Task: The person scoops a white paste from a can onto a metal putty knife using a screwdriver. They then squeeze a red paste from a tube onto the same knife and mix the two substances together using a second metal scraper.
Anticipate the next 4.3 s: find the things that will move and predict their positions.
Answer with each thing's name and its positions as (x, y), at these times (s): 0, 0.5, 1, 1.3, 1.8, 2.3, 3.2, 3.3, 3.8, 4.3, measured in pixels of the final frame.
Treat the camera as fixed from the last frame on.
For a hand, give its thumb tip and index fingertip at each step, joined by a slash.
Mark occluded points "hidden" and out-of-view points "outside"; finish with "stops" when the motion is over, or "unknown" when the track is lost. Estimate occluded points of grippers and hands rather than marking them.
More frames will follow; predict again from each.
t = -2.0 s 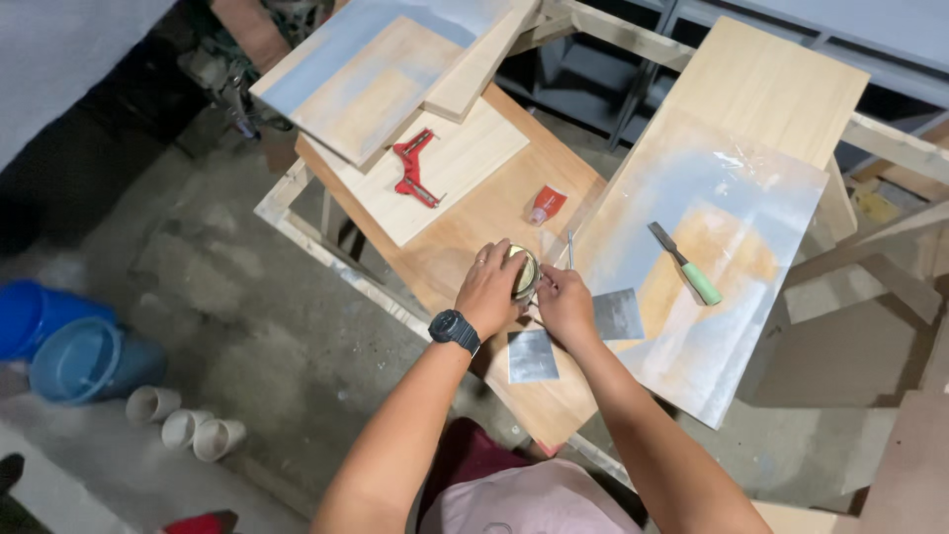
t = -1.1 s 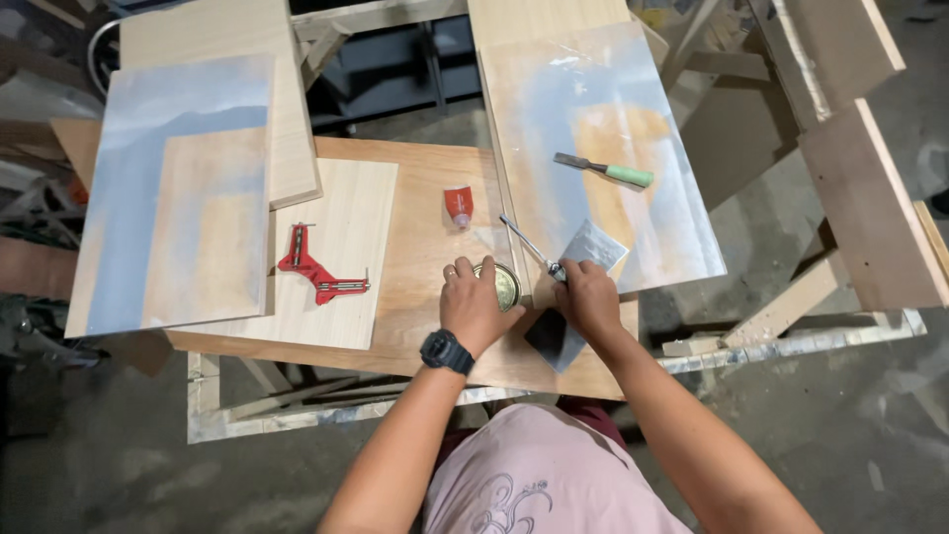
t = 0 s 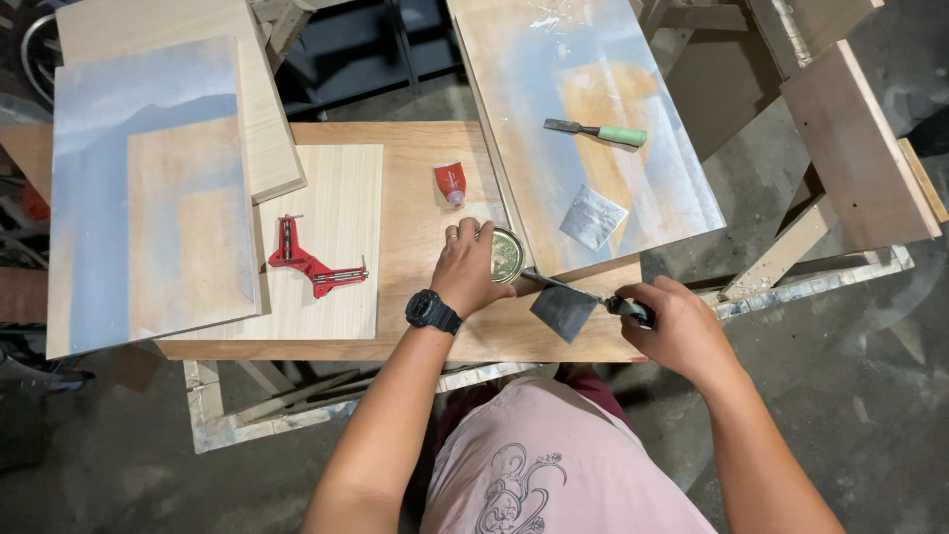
screwdriver with green and black handle: (596, 300) (592, 298) (584, 311) (576, 310) (579, 306) (572, 227) (625, 278) (622, 291) (650, 294) (675, 307)
round metal can lid: (498, 257) (499, 255) (496, 255) (494, 255) (492, 254) (403, 255) (424, 291) stops
dark square metal putty knife: (564, 309) (564, 309) (564, 309) (564, 309) (564, 309) (564, 309) (564, 309) (568, 313) (571, 320) (608, 300)
left hand: (512, 297)/(487, 229) (509, 297)/(486, 228) (508, 295)/(482, 230) (507, 294)/(482, 230) (508, 293)/(481, 230) (382, 247)/(398, 247) (539, 352)/(536, 333) (556, 332)/(542, 307) (557, 313)/(553, 315) (587, 296)/(589, 296)
right hand: (627, 325)/(620, 299) (621, 323)/(613, 298) (603, 340)/(603, 314) (597, 340)/(593, 318) (600, 333)/(599, 311) (581, 258)/(593, 244) (605, 303)/(604, 298) (599, 314)/(603, 303) (619, 309)/(620, 300) (630, 326)/(629, 327)

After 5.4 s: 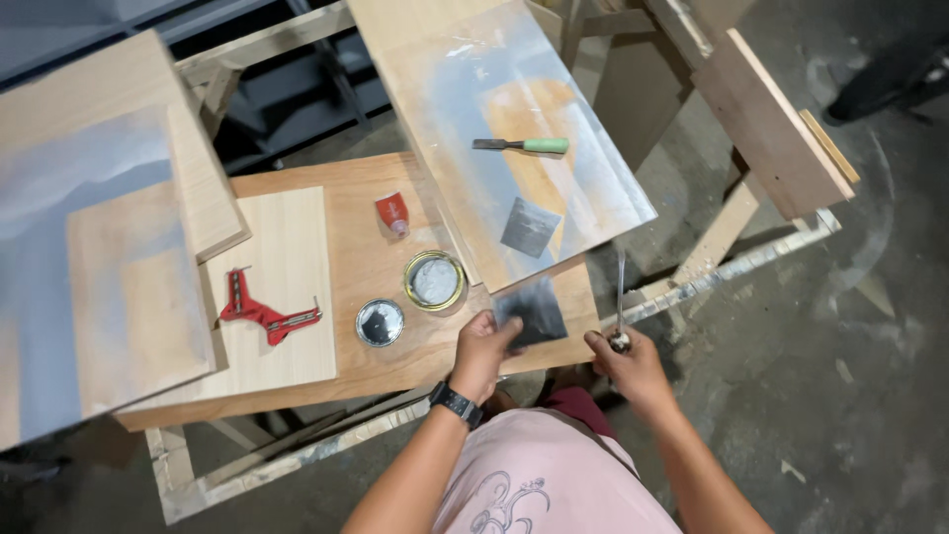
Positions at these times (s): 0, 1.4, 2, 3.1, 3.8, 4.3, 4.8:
screwdriver with green and black handle: (620, 314) (447, 258) (444, 257) (495, 229) (498, 283) (500, 279) (498, 291)
dark square metal putty knife: (529, 314) (462, 352) (476, 346) (395, 324) (412, 309) stops
left hand: (519, 321)/(513, 322) (441, 347)/(435, 353) (457, 341)/(453, 356) (374, 320)/(385, 317) (391, 307)/(390, 301) stops
right hand: (588, 336)/(593, 346) (448, 268)/(440, 242) (446, 265)/(443, 243) (527, 194)/(540, 179) (529, 278)/(509, 255) (527, 284)/(521, 276) (527, 289)/(505, 274)

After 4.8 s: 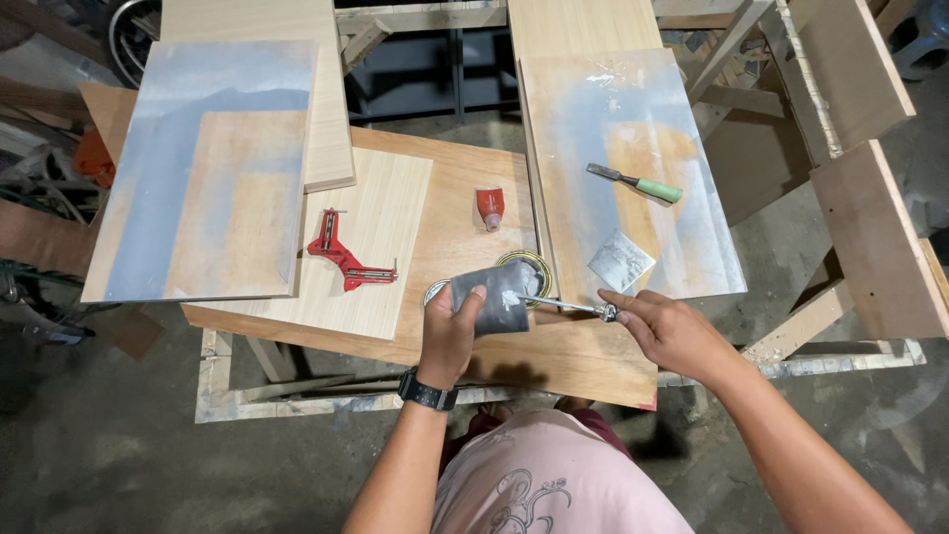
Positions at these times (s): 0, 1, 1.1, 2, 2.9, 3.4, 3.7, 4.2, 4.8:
screwdriver with green and black handle: (593, 309) (600, 302) (603, 285) hidden (594, 284) (614, 305) (611, 308) (611, 322) (630, 320)
dark square metal putty knife: (489, 301) (483, 305) (470, 304) (472, 332) (468, 317) (494, 310) (493, 311) (498, 310) (514, 307)
left hand: (475, 292)/(478, 286) (471, 300)/(473, 290) (457, 296)/(457, 284) (468, 315)/(454, 309) (463, 308)/(462, 294) (487, 295)/(484, 282) (485, 291)/(482, 279) (489, 294)/(488, 282) (512, 292)/(512, 284)
right hand: (625, 316)/(603, 295) (620, 322)/(609, 298) (623, 309)/(618, 286) (552, 282)/(546, 284) (628, 298)/(627, 277) (645, 322)/(639, 293) (640, 328)/(630, 297) (645, 340)/(626, 321) (655, 343)/(647, 310)

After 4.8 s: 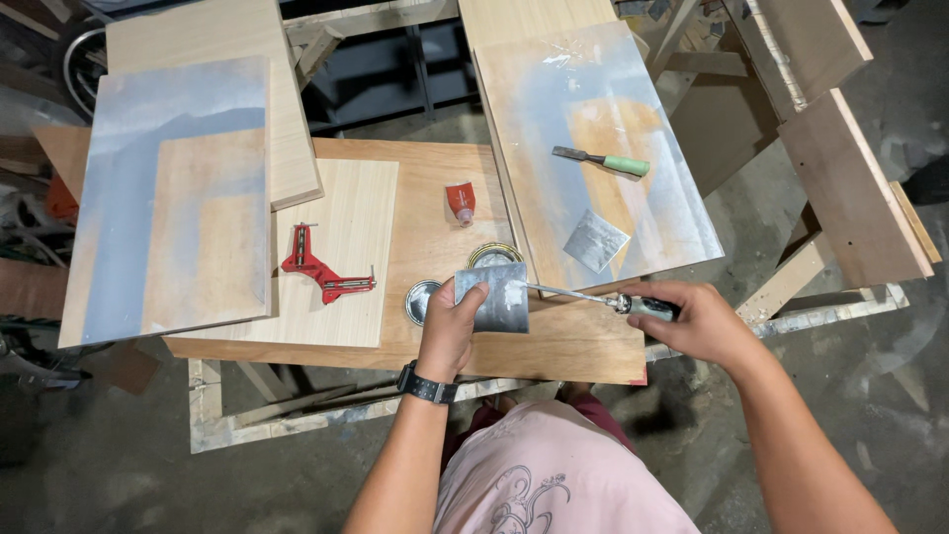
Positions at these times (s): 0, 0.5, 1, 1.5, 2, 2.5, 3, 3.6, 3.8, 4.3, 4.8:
screwdriver with green and black handle: (605, 300) (604, 302) (590, 307) (581, 301) (574, 301) (576, 301) (578, 300) (577, 300) (575, 305) (569, 304) (568, 309)
left hand: (486, 285)/(486, 277) (483, 284)/(483, 277) (482, 285)/(484, 280) (475, 287)/(479, 281) (471, 289)/(473, 282) (468, 287)/(467, 280) (471, 290)/(470, 285) (473, 288)/(475, 285) (472, 284)/(474, 279) stops
right hand: (631, 319)/(620, 288) (636, 332)/(625, 302) (626, 322)/(610, 306) (622, 320)/(604, 308) (608, 321)/(598, 293) (612, 320)/(598, 294) (615, 320)/(599, 297) (610, 322)/(599, 292) (607, 330)/(596, 297) (603, 326)/(589, 298) (593, 332)/(586, 309)

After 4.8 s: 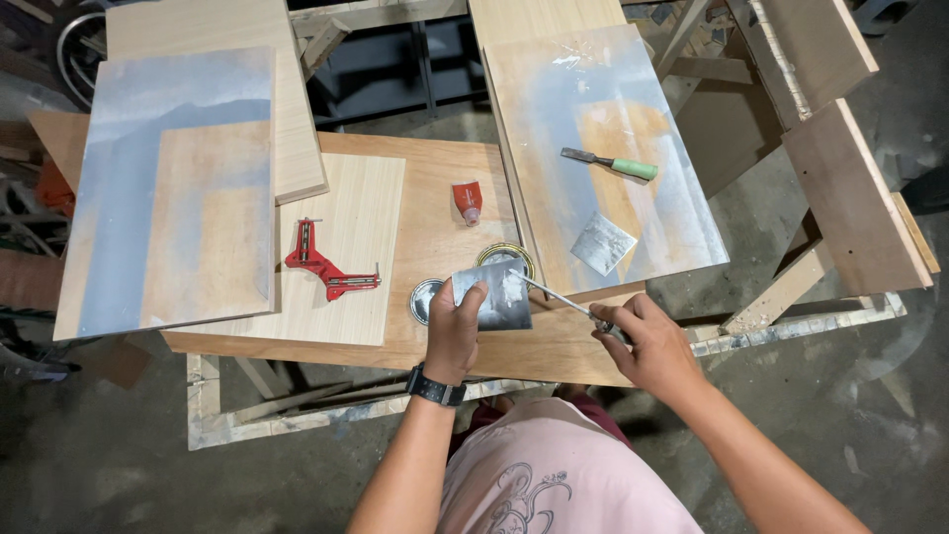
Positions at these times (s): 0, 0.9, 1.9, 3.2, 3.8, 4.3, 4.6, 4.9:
screwdriver with green and black handle: (586, 311) (550, 340) (528, 326) stops
round metal can lid: (426, 301) (426, 301) (421, 294) (501, 271) stops
dark square metal putty knife: (491, 297) (409, 334) (409, 327) (422, 276) (419, 276) (417, 276) (412, 284) (415, 248)
red squeeze tube: (467, 199) (467, 199) (467, 199) (467, 199) (467, 199) (457, 195) (454, 195) (481, 213)
small translucent tube cap: (472, 217) (472, 217) (472, 217) (472, 217) (472, 217) (465, 210) (495, 221) (530, 234)
left hand: (483, 283)/(482, 278) (400, 326)/(394, 319) (401, 308)/(403, 304) (411, 271)/(412, 273) (409, 273)/(408, 275) (413, 289)/(410, 279) (414, 299)/(410, 299) (421, 258)/(419, 240)
right hand: (602, 335)/(596, 311) (571, 351)/(566, 333) (442, 321)/(446, 291) (533, 328)/(519, 308) (494, 299)/(485, 262) (469, 211)/(459, 208) (464, 212)/(458, 204) (500, 221)/(502, 204)

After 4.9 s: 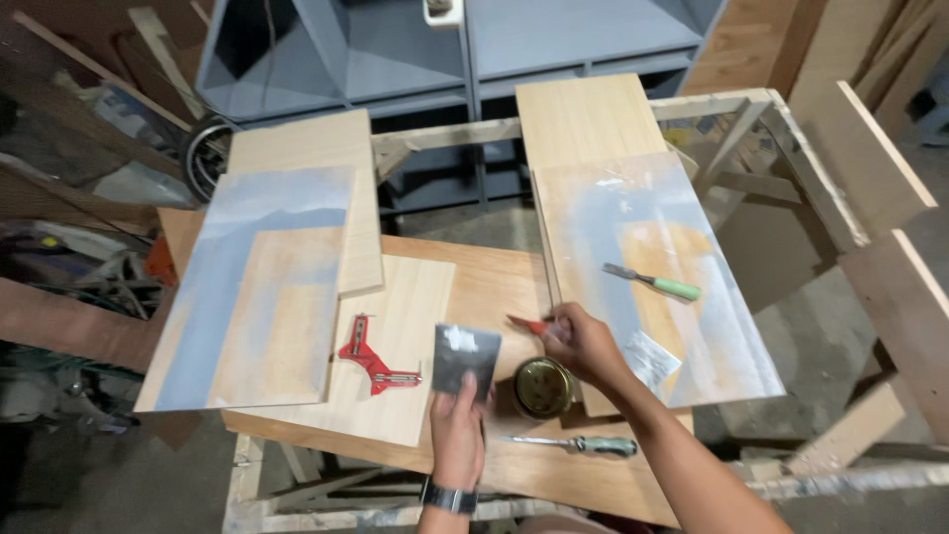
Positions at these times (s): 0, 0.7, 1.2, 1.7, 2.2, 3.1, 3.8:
dark square metal putty knife: (466, 362) (613, 315) (571, 318) (542, 327) (539, 335) (550, 355) (581, 369)
red squeeze tube: (529, 325) (639, 387) (609, 379) (587, 387) (558, 392) (565, 405) (692, 384)
small translucent tube cap: (576, 350) (681, 405) (652, 378) (634, 390) (654, 355) hidden hidden
left hand: (471, 373)/(470, 353) (608, 337)/(606, 340) (572, 341)/(572, 340) (544, 354)/(544, 353) (534, 355)/(544, 363) (546, 365)/(559, 381) (572, 375)/(572, 365)
right hand: (548, 338)/(550, 321) (673, 402)/(675, 393) (661, 410)/(652, 358) (645, 397)/(627, 384) (657, 365)/(650, 339) (603, 438)/(601, 401) (685, 404)/(687, 399)

